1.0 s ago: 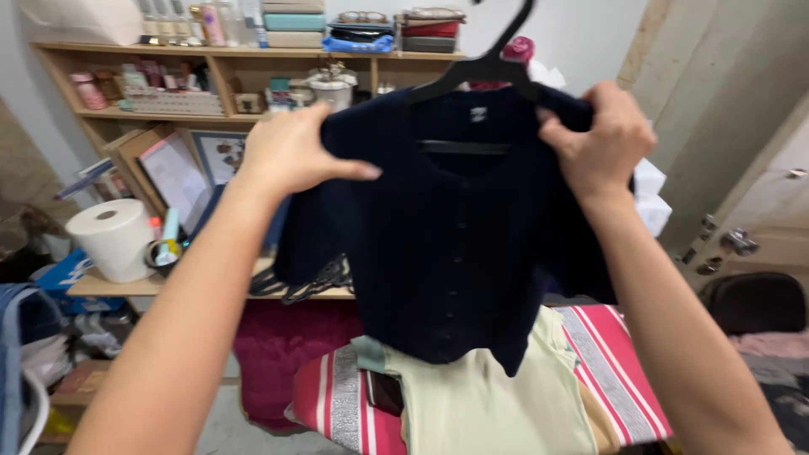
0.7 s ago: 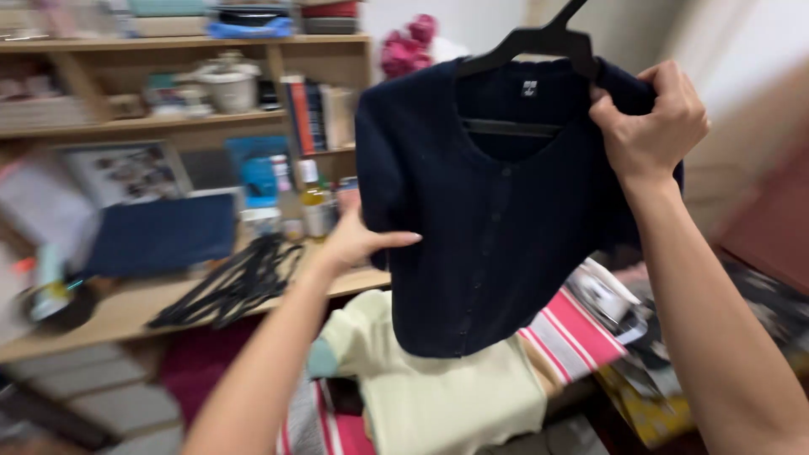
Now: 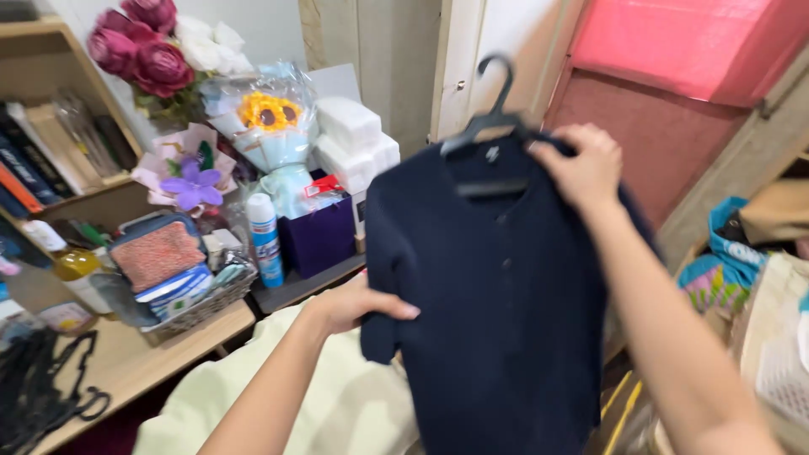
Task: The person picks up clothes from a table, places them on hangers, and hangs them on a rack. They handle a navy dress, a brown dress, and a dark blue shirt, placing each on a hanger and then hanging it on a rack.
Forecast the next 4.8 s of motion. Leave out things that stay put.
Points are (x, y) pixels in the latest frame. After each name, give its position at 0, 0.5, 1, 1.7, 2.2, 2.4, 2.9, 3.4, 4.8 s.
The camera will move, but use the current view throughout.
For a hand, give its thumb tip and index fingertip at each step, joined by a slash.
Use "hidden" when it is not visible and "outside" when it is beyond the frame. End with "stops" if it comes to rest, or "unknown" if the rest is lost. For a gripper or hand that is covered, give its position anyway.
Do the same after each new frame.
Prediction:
navy button-up shirt: (499, 291) (437, 291) (430, 279) (414, 289) stops
black plastic hanger: (490, 124) (418, 228) (410, 232) (402, 241) (402, 241) (402, 241) (402, 241) (402, 241) hidden
pale yellow-green shirt: (303, 404) (303, 404) (287, 362) (269, 393) (246, 429) (216, 440) outside outside outside
left hand: (407, 317)/(421, 290) (342, 338)/(346, 339) (238, 340)/(229, 333) (231, 383)/(222, 368) (213, 403)/(209, 383) (197, 384)/(195, 357) outside outside outside
right hand: (530, 148)/(550, 141) (440, 233)/(454, 223) (413, 221)/(427, 211) (279, 326)/(281, 317) (293, 343)/(284, 326) (281, 341)/(267, 320) (224, 442)/(202, 419) (136, 424)/(146, 414) (109, 405)/(127, 385)

